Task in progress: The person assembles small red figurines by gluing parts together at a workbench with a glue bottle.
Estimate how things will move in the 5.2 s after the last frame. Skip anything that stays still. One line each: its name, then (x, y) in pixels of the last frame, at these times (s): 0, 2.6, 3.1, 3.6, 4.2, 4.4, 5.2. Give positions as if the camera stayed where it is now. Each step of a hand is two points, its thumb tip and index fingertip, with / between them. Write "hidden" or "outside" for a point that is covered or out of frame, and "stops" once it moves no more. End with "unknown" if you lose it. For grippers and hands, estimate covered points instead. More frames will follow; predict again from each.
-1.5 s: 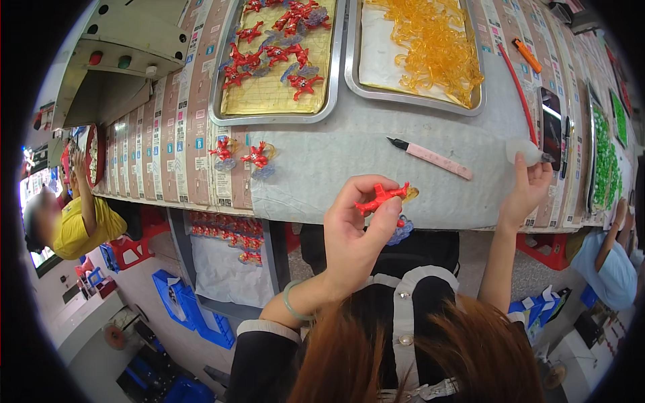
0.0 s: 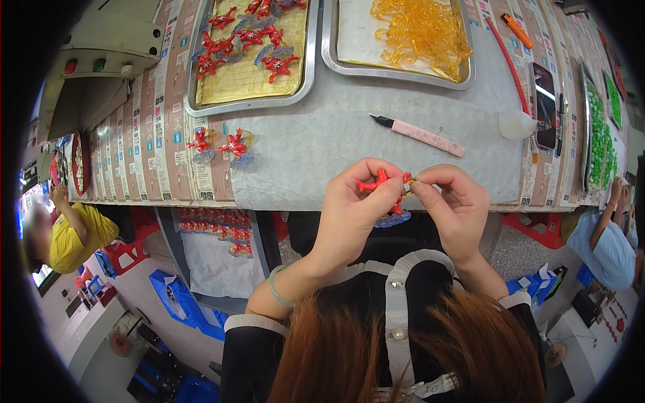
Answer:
red figurine with blue base: (388, 189) (389, 193) (389, 192) (389, 193) (396, 196) stops

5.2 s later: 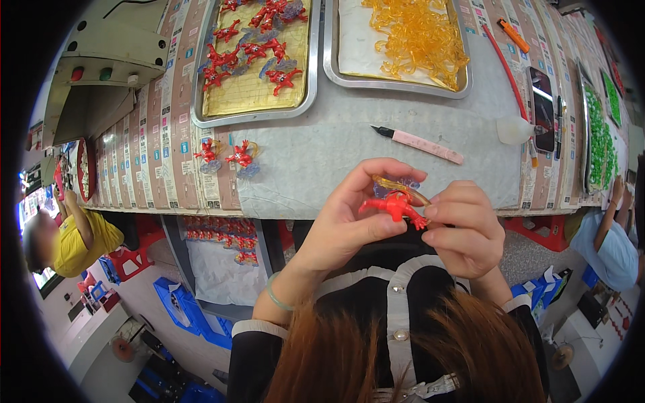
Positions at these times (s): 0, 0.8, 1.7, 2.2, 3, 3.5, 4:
red figurine with blue base: (395, 203) (368, 163) (268, 142) stops
red figurine with blue base: (282, 77) (282, 77) (250, 99) (332, 153) (366, 170) (361, 186) (380, 188)
translucent yellow plastic part: hidden hidden (390, 60) (426, 55) (437, 71) (395, 154) (389, 178)
left hand: (405, 222)/(408, 165) (375, 185)/(369, 148) (238, 93)/(245, 74) (321, 147)/(333, 121) (358, 142)/(373, 134) (366, 155)/(380, 144) (373, 172)/(386, 149)
right hand: (427, 234)/(433, 227) (415, 201)/(426, 166) (396, 63)/(394, 60) (440, 53)/(431, 47) (448, 74)/(434, 73) (413, 149)/(408, 134) (407, 187)/(404, 180)

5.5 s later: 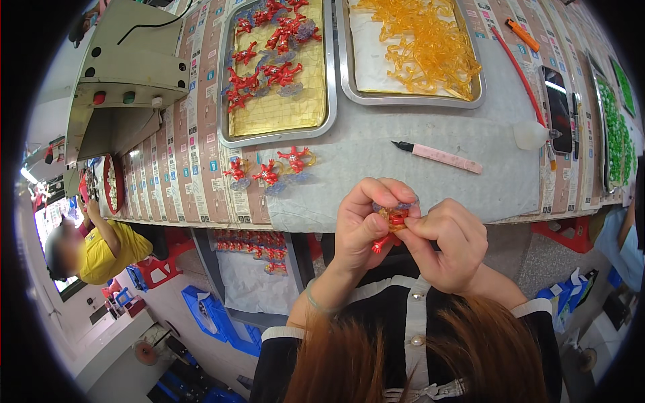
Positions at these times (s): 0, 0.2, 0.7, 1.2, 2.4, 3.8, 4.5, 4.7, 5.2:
red figurine with blue base: (391, 223) (394, 219) (412, 209) (406, 203) (387, 200) (393, 184) (394, 193) (404, 194) (410, 208)
translucent yellow plastic part: (395, 219) (396, 216) (416, 204) (406, 189) (389, 180) (418, 183) (417, 191) (408, 199) (414, 199)
left hand: (374, 229)/(388, 203) (384, 230)/(395, 196) (403, 212)/(403, 178) (389, 190)/(397, 167) (372, 179)/(385, 157) (395, 187)/(400, 184) (402, 205)/(397, 196) (404, 203)/(404, 187) (401, 201)/(411, 169)
right hand: (399, 228)/(417, 228) (402, 225)/(418, 224) (422, 211)/(428, 198) (419, 203)/(423, 190) (415, 210)/(411, 194) (426, 187)/(428, 181) (429, 188)/(424, 180) (427, 210)/(422, 199) (422, 227)/(424, 220)

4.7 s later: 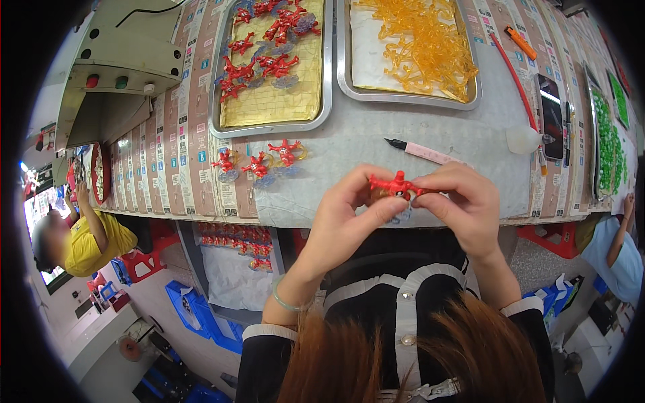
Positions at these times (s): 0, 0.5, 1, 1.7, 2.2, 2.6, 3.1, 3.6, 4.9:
red figurine with blue base: (397, 190) (402, 204) (410, 216) (383, 201) (383, 218) (392, 190) (387, 188) (381, 183) (375, 200)
translucent yellow plastic part: (401, 195) (407, 195) (414, 213) (389, 190) (389, 209) (396, 184) (392, 181) (389, 182) (386, 186)
white plastic glue bottle: (523, 140) (523, 140) (523, 140) (523, 140) (527, 156) (477, 215) (472, 227) (467, 237) (493, 225)
left hand: (397, 199)/(397, 183) (394, 196)/(404, 165) (417, 231)/(425, 195) (365, 192)/(380, 160) (360, 212)/(381, 180) (386, 208)/(384, 163) (386, 207)/(381, 163) (387, 208)/(380, 166) (344, 181)/(367, 153)
right hand: (421, 207)/(416, 196) (414, 224)/(416, 217) (417, 225)/(428, 216) (513, 174)/(553, 169) (534, 155)/(537, 134) (466, 240)/(489, 195) (459, 256)/(490, 210) (447, 263)/(486, 221) (494, 260)/(514, 206)

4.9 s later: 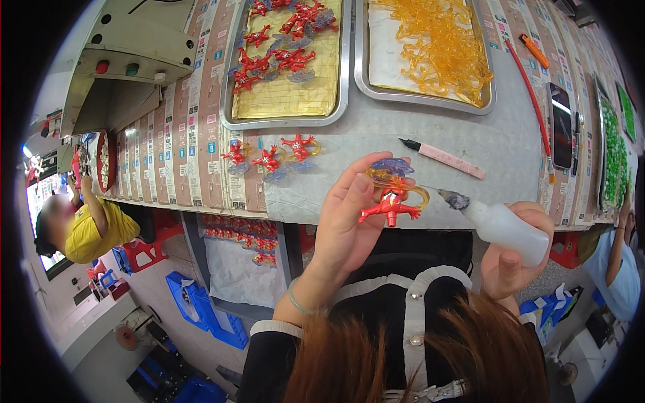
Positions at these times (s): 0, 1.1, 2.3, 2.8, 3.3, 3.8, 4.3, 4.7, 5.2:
red figurine with blue base: (391, 199) (393, 197) (402, 196) (424, 211) (426, 213) (432, 202) (427, 208) (427, 205) (428, 196)
translucent yellow plastic part: (402, 185) (401, 183) (417, 186) (426, 197) (429, 200) (449, 199) (448, 208) (447, 207) (448, 188)
white plastic glue bottle: (506, 230) (485, 231) (533, 158) stops
left hand: (361, 178)/(384, 151) (362, 174)/(384, 156) (370, 172)/(398, 166) (399, 188)/(417, 177) (404, 188)/(421, 180) (417, 195)/(415, 159) (423, 207)/(429, 191) (426, 205)/(431, 192) (413, 189)/(424, 179)
right hand: (506, 264)/(526, 212) (465, 259)/(503, 215) (485, 207)/(529, 179) (425, 221)/(440, 196) (426, 219)/(441, 196) (426, 211)/(440, 189) (462, 205)/(461, 196) (457, 207)/(456, 194) (524, 154)/(538, 144)

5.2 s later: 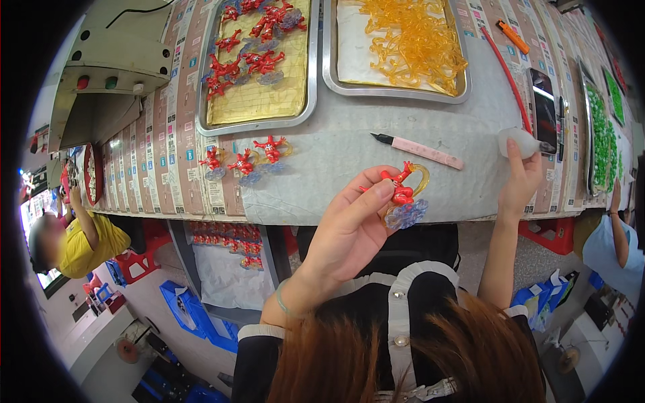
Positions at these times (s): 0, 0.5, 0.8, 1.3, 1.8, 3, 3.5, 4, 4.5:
red figurine with blue base: (399, 190) (380, 186) (380, 188) (380, 189) (380, 190) (394, 210) (394, 211) (396, 221) (394, 216)
translucent yellow plastic part: (420, 181) (398, 172) (400, 175) (400, 176) (401, 176) (422, 202) (421, 202) (422, 212) (420, 208)
white plastic glue bottle: (518, 143) (490, 217) (481, 223) (476, 221) (476, 223) (520, 144) stops
left hand: (383, 184)/(395, 173) (377, 190)/(372, 165) (375, 191)/(373, 167) unknown
right hand: (507, 143)/(522, 132) (464, 235)/(507, 203) (452, 245)/(500, 205) (447, 239)/(490, 205) (446, 238)/(492, 206) (432, 204)/(438, 195) (431, 206)/(437, 199) (434, 214)/(440, 206) (432, 212)/(437, 204)

